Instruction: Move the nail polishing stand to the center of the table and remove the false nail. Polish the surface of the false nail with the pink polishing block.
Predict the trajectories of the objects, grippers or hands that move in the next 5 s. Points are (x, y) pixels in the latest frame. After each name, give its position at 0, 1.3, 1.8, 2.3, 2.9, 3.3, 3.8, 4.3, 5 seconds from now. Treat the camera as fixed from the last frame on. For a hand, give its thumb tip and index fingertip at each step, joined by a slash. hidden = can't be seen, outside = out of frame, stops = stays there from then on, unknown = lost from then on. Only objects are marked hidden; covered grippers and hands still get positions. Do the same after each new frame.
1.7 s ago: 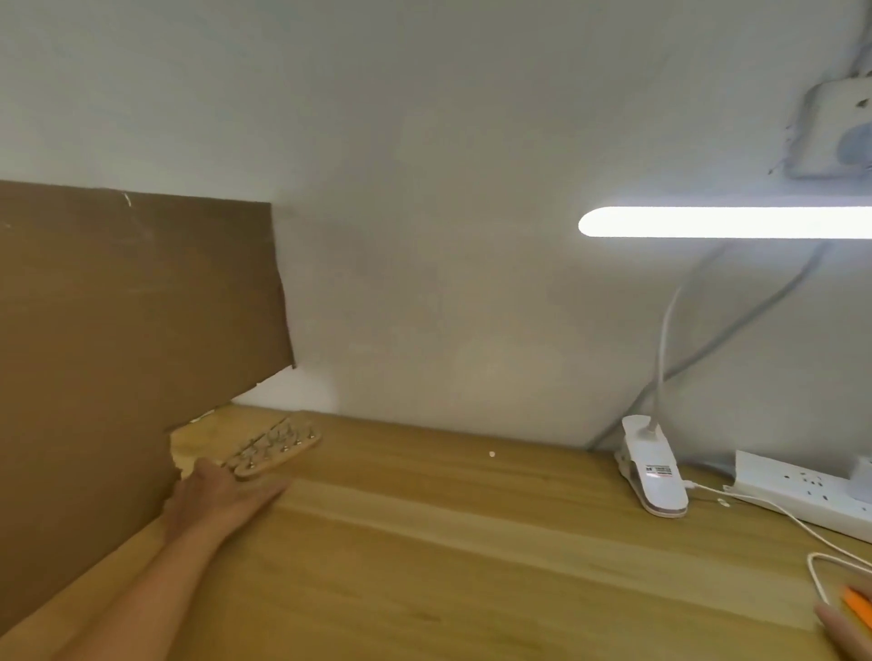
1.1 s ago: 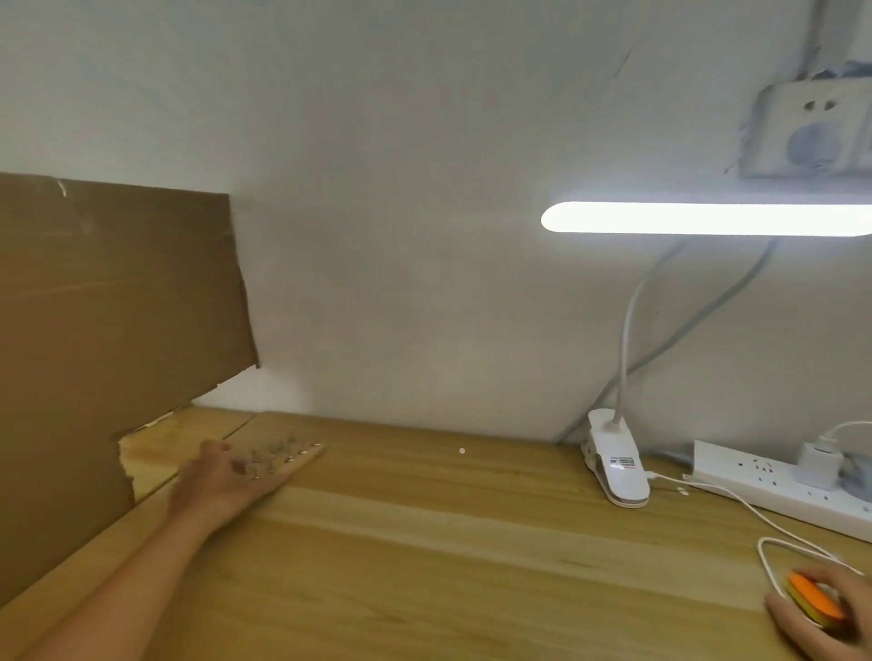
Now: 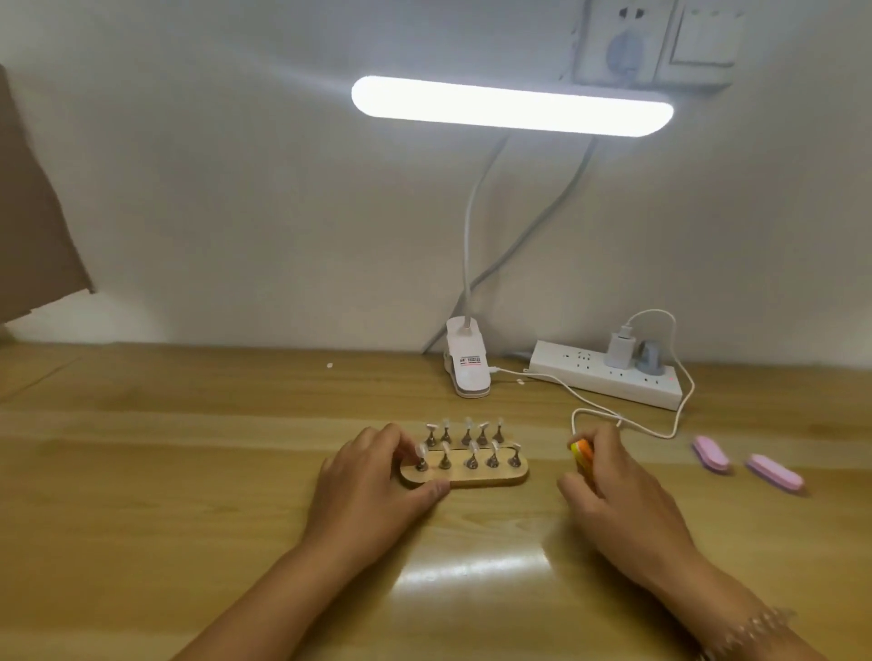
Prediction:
false nail on metal peg: (421, 458) (479, 494) (486, 513) (486, 513) (488, 509) (483, 511) hidden hidden hidden
pink polishing block: (710, 454) (499, 496) (505, 506) (507, 509) (524, 482) (498, 514) (492, 521) (487, 520) (490, 529)
orange polishing block: (583, 455) (548, 458) stops
left hand: (451, 479)/(416, 465) (480, 510)/(482, 501) (485, 529)/(488, 524) (482, 525)/(489, 519) (483, 519)/(492, 514) (474, 518)/(495, 512) stops
right hand: (563, 471)/(574, 454) (491, 521)/(480, 472) (484, 539)/(506, 502) (475, 535)/(512, 494) (505, 509)/(527, 467) (479, 547)/(501, 500) (474, 550)/(491, 502) (464, 553)/(481, 504) (473, 559)/(493, 508)

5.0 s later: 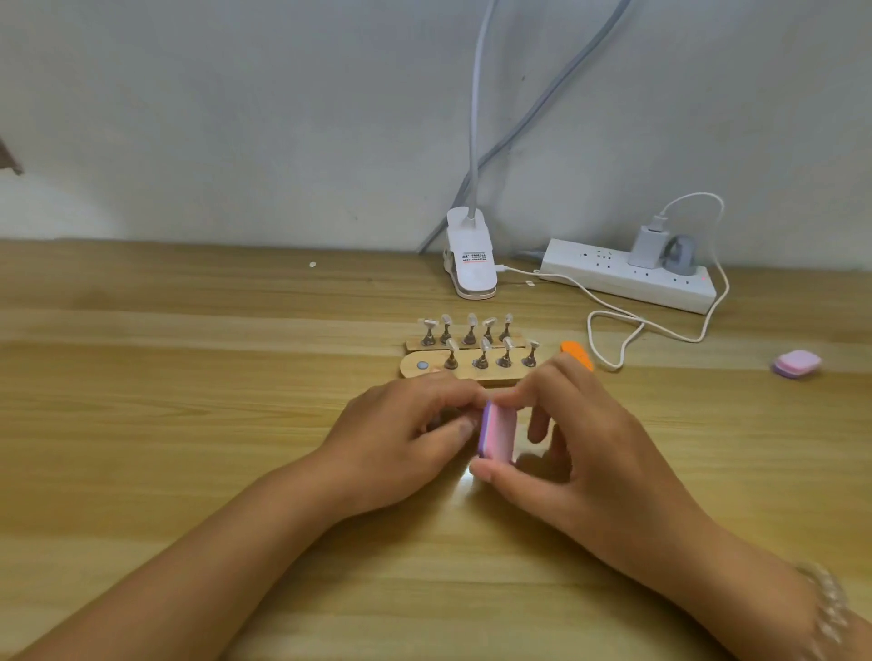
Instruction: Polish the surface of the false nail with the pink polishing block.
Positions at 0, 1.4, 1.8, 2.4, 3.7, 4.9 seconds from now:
pink polishing block: (497, 432) (510, 410) (502, 398) (512, 400) (520, 393) (508, 399)
left hand: (477, 417)/(503, 414) (487, 408)/(502, 423) (483, 399)/(496, 416) (485, 413)/(502, 423) stops
right hand: (478, 464)/(501, 410) (488, 450)/(517, 394) (501, 426)/(504, 386) (505, 438)/(513, 391) (508, 421)/(521, 388) (503, 427)/(507, 394)

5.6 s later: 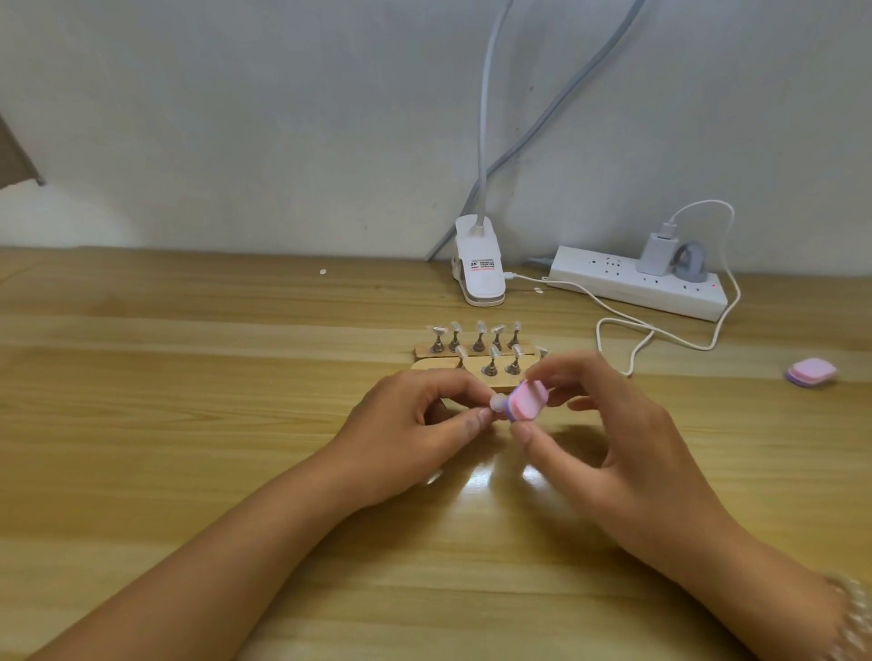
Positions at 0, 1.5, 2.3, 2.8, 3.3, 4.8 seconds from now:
pink polishing block: (527, 401) (516, 413) (510, 419) (528, 403) (514, 403) (514, 412)
left hand: (490, 412)/(501, 417) (486, 421)/(492, 425) (488, 419)/(503, 421) (496, 416)/(507, 422) (492, 405)/(508, 418) (500, 428)/(496, 432)
right hand: (512, 425)/(527, 392) (504, 445)/(527, 401) (501, 438)/(523, 404) (512, 420)/(538, 395) (508, 417)/(524, 388) (500, 433)/(520, 402)

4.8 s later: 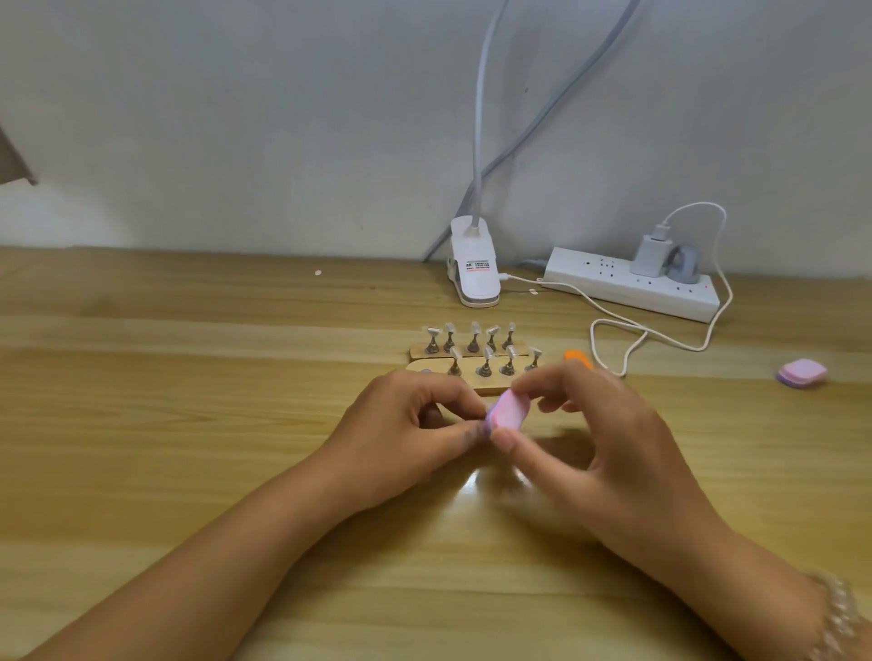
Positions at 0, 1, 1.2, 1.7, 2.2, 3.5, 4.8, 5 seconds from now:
pink polishing block: (507, 413) (501, 417) (526, 391) (513, 410) (504, 405) (510, 413) (516, 404) (506, 412)
right hand: (493, 434)/(513, 403) (488, 441)/(507, 411) (513, 406)/(532, 367) (492, 432)/(518, 402) (501, 438)/(508, 388) (493, 439)/(521, 409) (497, 430)/(521, 396) (492, 437)/(509, 403)

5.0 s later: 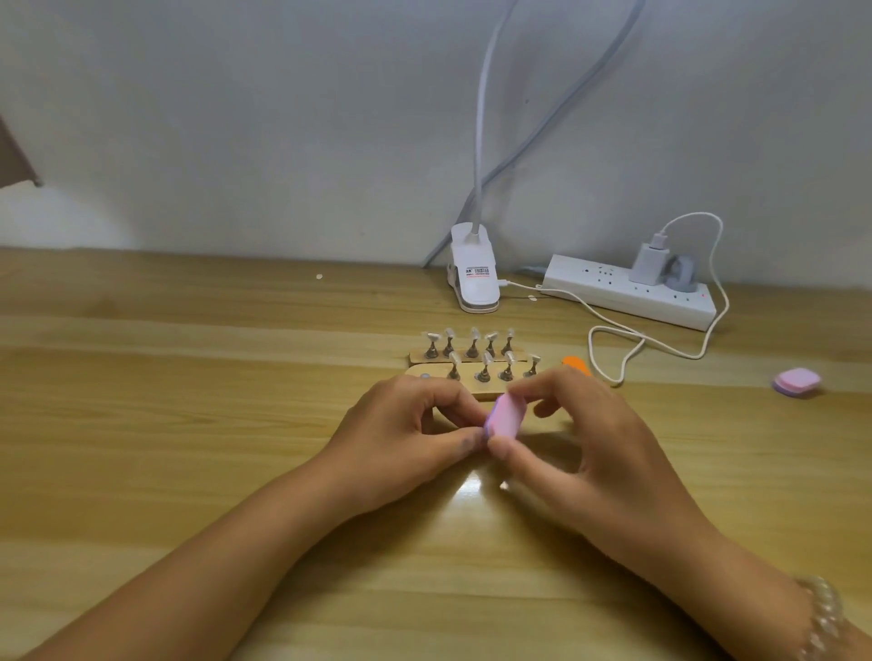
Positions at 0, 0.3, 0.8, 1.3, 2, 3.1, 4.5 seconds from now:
pink polishing block: (504, 417) (499, 413) (504, 416) (510, 412) (512, 413) (533, 397) (492, 435)
left hand: (489, 438)/(492, 435) (472, 433)/(487, 428) (478, 427)/(496, 426) (479, 427)/(504, 422) (485, 424)/(501, 426) (485, 420)/(498, 422) (482, 436)/(495, 437)
right hand: (490, 441)/(507, 408) (501, 441)/(496, 383) (499, 449)/(503, 397) (503, 448)/(508, 392) (498, 436)/(517, 395) (514, 421)/(540, 388) (486, 461)/(486, 407)

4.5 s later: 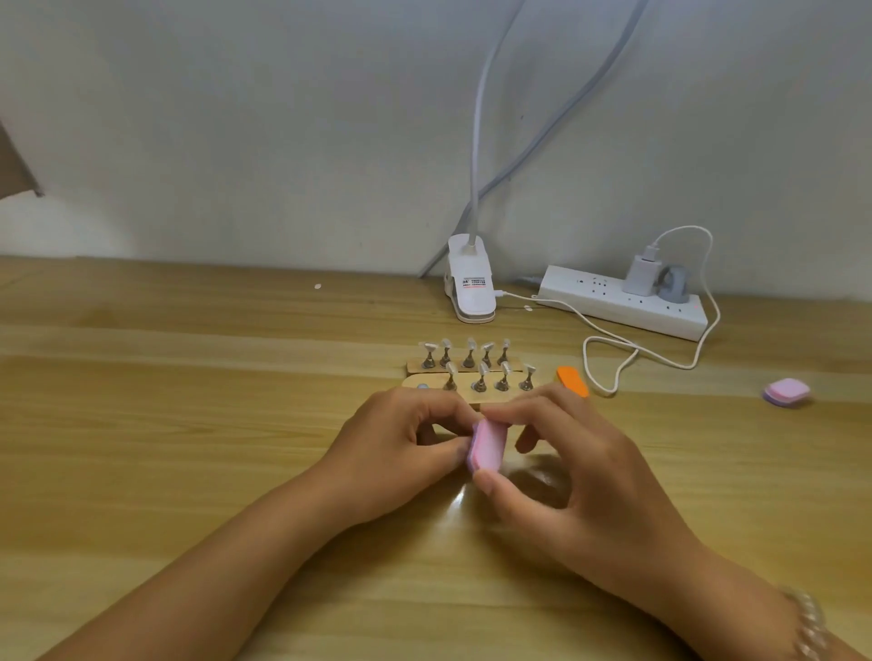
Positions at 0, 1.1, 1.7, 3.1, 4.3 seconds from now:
pink polishing block: (488, 446) (497, 437) (506, 427) (503, 421) (512, 422)
right hand: (481, 471)/(481, 418) (491, 466)/(500, 420) (495, 455)/(509, 410) (493, 451)/(510, 408) (497, 445)/(523, 415)

